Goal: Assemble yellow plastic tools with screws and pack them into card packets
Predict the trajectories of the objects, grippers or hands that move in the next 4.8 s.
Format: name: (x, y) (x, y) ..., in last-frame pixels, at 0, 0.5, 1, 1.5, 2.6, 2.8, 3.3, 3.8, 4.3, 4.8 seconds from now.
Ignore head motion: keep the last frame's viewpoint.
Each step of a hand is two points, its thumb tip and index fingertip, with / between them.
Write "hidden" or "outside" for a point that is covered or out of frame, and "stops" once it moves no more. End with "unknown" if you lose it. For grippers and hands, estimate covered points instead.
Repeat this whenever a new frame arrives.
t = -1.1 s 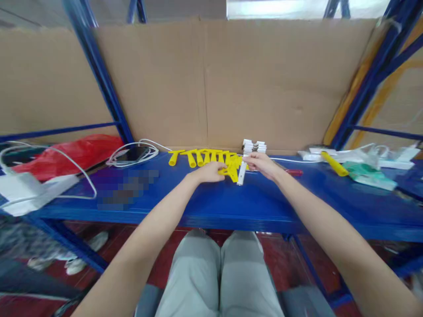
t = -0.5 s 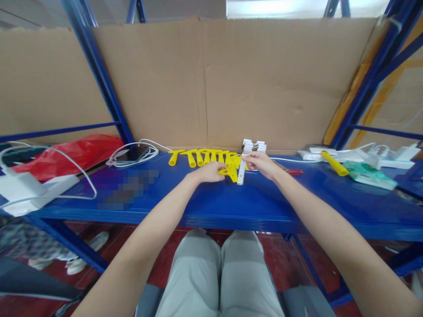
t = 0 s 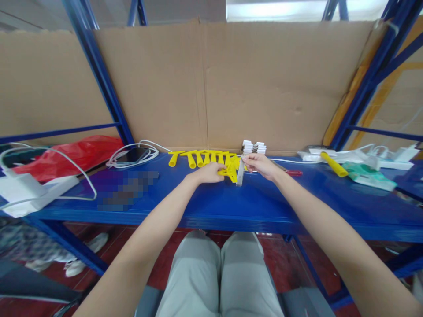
yellow plastic scraper handle: (228, 172) (228, 171) (224, 163) (221, 161) (225, 162) (225, 162) (225, 164) (227, 167) (225, 166) (225, 164)
metal scraper blade: (241, 173) (244, 164) (242, 164) (240, 168) (238, 167) (233, 170) (234, 168) (228, 175) (227, 175) (226, 172)
left hand: (222, 177)/(228, 171) (222, 177)/(227, 170) (221, 169)/(221, 166) (218, 167)/(218, 168) (224, 169)/(222, 169) (224, 170)/(220, 170) (222, 171)/(222, 172) (226, 175)/(225, 176) (226, 175)/(220, 175) (226, 169)/(223, 171)
right hand: (241, 159)/(245, 164) (247, 150)/(248, 160) (249, 169)/(248, 165) (249, 172)/(249, 169) (243, 167)/(246, 167) (241, 168)/(245, 169) (239, 166)/(242, 166) (233, 166)/(237, 167) (232, 162)/(239, 165) (233, 160)/(236, 163)

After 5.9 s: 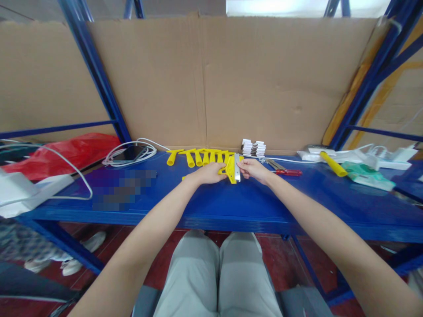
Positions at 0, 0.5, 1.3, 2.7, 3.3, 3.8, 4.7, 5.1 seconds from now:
left hand: (226, 176)/(228, 171) (226, 176)/(226, 173) (229, 176)/(229, 168) (233, 174)/(241, 164) (228, 170)/(235, 166) (229, 171)/(236, 166) (230, 176)/(237, 173) (232, 177)/(239, 171)

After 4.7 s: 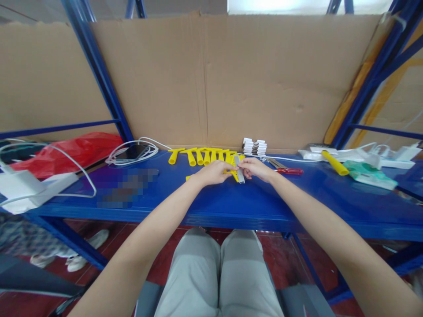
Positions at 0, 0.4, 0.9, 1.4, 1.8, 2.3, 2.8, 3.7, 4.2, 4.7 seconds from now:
metal scraper blade: (240, 171) (241, 172) (238, 174) (239, 175) (240, 174) (239, 174) (240, 178) (241, 181) hidden hidden
yellow plastic clamp plate: hidden hidden hidden hidden hidden (246, 162) (251, 154) (242, 172) (241, 175) (238, 176)
right hand: (235, 165)/(239, 168) (236, 167)/(241, 168) (249, 162)/(249, 167) (249, 164)/(252, 165) (248, 164)/(250, 161) (250, 165)/(252, 161) (253, 152)/(253, 155) (237, 171)/(241, 170) (238, 173)/(243, 171) (239, 174)/(239, 171)

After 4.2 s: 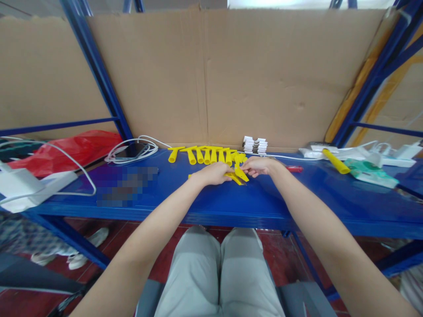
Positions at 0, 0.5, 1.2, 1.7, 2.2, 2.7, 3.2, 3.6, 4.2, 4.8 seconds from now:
yellow plastic scraper handle: (232, 176) (231, 175) (232, 176) (236, 171) (235, 169) (236, 167) (233, 164) stops
yellow plastic clamp plate: (241, 173) (238, 175) (239, 177) (243, 172) (241, 170) (239, 164) (236, 159) stops
left hand: (230, 179)/(234, 176) (229, 179)/(235, 172) (231, 179)/(236, 177) (235, 172)/(238, 172) (232, 171)/(239, 169) (231, 167)/(236, 166) (227, 164)/(233, 164) stops
right hand: (238, 172)/(243, 170) (239, 172)/(239, 169) (238, 174)/(242, 170) (235, 164)/(243, 164) (234, 163)/(238, 163) (237, 168)/(239, 168) stops

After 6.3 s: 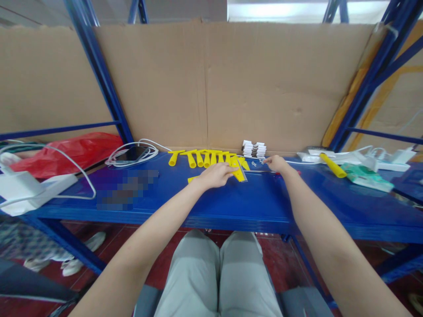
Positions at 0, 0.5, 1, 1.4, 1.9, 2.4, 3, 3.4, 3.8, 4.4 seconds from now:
right hand: (269, 165)/(262, 163) (267, 164)/(261, 162) (264, 164)/(261, 165) (258, 163)/(256, 165) (256, 166)/(254, 167) (257, 166)/(256, 168) (236, 166)/(235, 168) (236, 167)/(235, 170) (236, 169)/(234, 170) (235, 179)/(240, 175)

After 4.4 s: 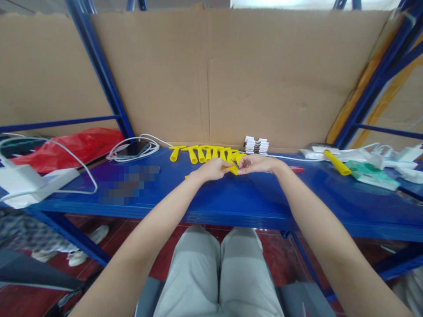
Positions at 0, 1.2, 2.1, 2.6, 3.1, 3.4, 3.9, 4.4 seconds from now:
yellow plastic clamp plate: (235, 168) (237, 172) (241, 175) (242, 176) (242, 175) (242, 175) (241, 175) (238, 174)
left hand: (227, 170)/(233, 167) (230, 170)/(234, 170) (234, 174)/(240, 173) (234, 174)/(241, 173) (233, 174)/(241, 172) (234, 174)/(240, 173) (234, 174)/(240, 173) (232, 173)/(237, 172)

